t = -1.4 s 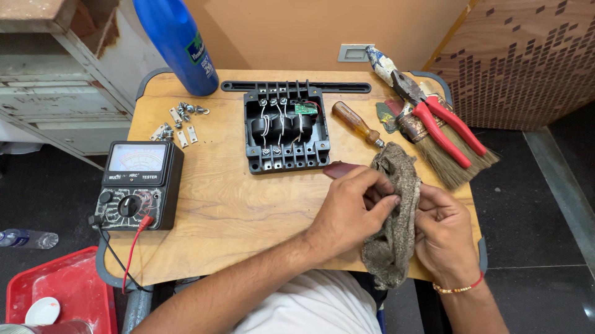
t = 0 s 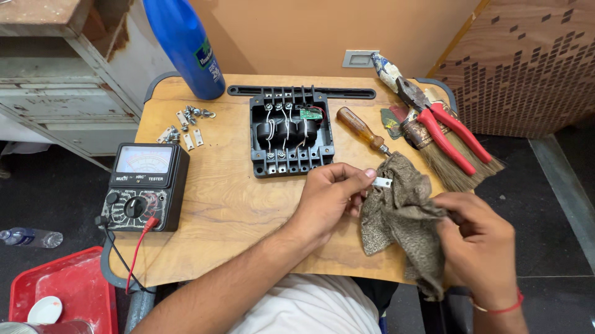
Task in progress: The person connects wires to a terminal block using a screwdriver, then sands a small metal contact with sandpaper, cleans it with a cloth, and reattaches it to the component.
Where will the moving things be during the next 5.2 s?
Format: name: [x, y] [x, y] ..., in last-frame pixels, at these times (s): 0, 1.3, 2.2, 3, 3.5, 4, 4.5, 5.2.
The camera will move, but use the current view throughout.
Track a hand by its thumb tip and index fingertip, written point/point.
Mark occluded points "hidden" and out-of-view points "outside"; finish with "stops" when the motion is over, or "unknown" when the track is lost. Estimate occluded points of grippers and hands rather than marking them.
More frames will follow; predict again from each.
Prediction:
grey-brown cloth rag: [405, 221] [397, 232] [397, 233] [402, 220] [410, 219] stops
small metal contact strip: [382, 183] hidden hidden [364, 182] [351, 195] [311, 189] [298, 180] [300, 172]
left hand: [371, 175]/[368, 188] [405, 228]/[401, 207] [403, 204]/[399, 188] [351, 174]/[355, 183] [336, 191]/[344, 193] [271, 172]/[248, 180] [271, 162]/[284, 154] [274, 147]/[300, 151]
right hand: [444, 217]/[440, 202] [419, 213]/[417, 198] [417, 209]/[422, 197] [454, 215]/[444, 185] [366, 205]/[360, 198] [320, 195]/[322, 209] [307, 187]/[303, 195] [305, 181]/[300, 190]

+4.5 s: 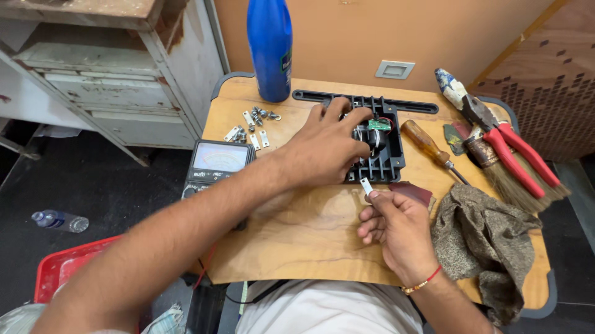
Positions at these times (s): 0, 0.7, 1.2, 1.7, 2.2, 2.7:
small metal contact strip: [366, 186] [367, 179] [362, 181] [364, 179] stops
left hand: [350, 167]/[365, 159] [347, 151]/[373, 158] [350, 154]/[366, 160] [357, 159]/[371, 161] stops
right hand: [376, 194]/[369, 201] [372, 188]/[365, 196] [366, 189]/[359, 201] [366, 184]/[361, 196] [366, 186]/[372, 184] [363, 183]/[372, 183]

